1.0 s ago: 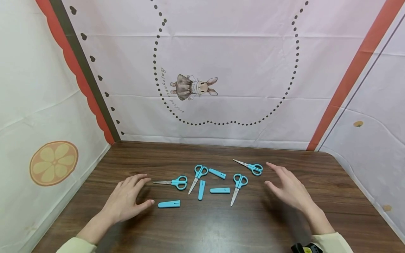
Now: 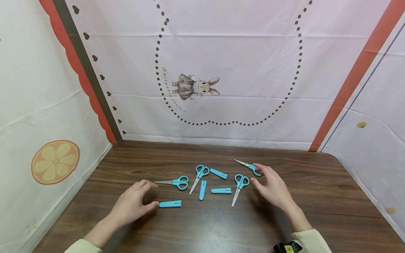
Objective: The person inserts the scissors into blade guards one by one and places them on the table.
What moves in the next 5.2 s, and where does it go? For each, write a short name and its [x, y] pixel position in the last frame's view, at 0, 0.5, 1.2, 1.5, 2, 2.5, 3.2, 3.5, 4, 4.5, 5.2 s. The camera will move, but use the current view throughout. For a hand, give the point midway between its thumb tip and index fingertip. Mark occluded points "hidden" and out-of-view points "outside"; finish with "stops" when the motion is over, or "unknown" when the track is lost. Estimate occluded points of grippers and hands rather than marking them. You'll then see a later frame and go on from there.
left hand: [155, 197] [158, 201] [161, 205] [161, 204] [162, 205] [163, 204] [163, 205] [162, 206] [162, 206] [161, 206] [156, 204]
right hand: [251, 172] [238, 173] [223, 176] [219, 177] [212, 176] [205, 177] [195, 180] [191, 181] [187, 180] [181, 179] [177, 178]

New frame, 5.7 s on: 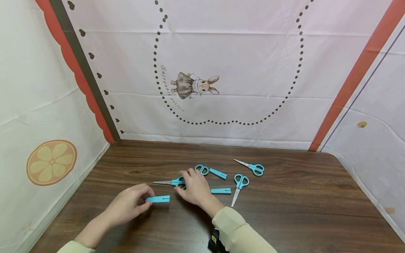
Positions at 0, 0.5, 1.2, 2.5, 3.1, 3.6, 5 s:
light blue scissors: [173, 183] [173, 183] [173, 183] [176, 180] [177, 178] [183, 177] [208, 174]
light blue blade guard: [158, 200] [157, 199] [155, 197] [154, 197] [154, 197] [154, 196] [170, 187]
left hand: [150, 203] [148, 202] [146, 201] [145, 200] [145, 200] [145, 200] [162, 189]
right hand: [175, 180] [175, 180] [174, 181] [179, 178] [182, 176] [186, 174] [211, 173]

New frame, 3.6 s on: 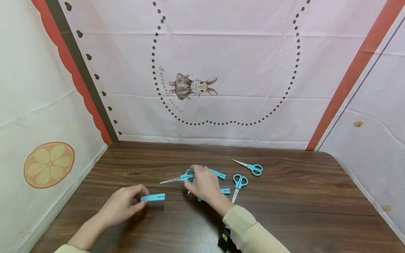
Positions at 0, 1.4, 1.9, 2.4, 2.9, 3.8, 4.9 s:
light blue scissors: [182, 178] [207, 175] [216, 176] [226, 174] [234, 175] [240, 179] [233, 175]
light blue blade guard: [153, 197] [169, 188] [171, 188] [176, 186] [181, 185] [189, 182] [194, 177]
left hand: [144, 201] [161, 190] [164, 191] [170, 188] [174, 186] [182, 183] [187, 179]
right hand: [185, 175] [210, 173] [219, 174] [229, 172] [237, 175] [243, 179] [236, 173]

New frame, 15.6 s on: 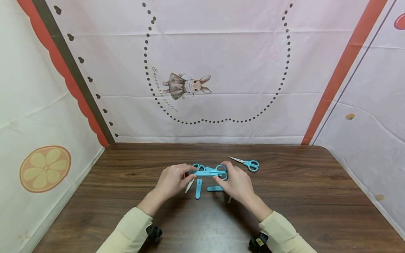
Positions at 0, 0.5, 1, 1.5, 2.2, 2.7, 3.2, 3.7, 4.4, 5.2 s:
light blue scissors: [212, 173] [210, 174] [206, 177] [201, 178] [194, 180] [189, 180] [184, 180] [179, 180] [173, 182] [169, 184]
light blue blade guard: [200, 173] [198, 174] [194, 177] [189, 178] [183, 180] [178, 181] [172, 182] [167, 182] [161, 183] [158, 187]
left hand: [194, 174] [191, 176] [188, 179] [182, 180] [175, 182] [170, 183] [164, 184] [159, 184] [152, 186] [148, 188]
right hand: [216, 171] [214, 173] [211, 176] [205, 178] [199, 179] [194, 179] [188, 180] [183, 180] [177, 181] [174, 184]

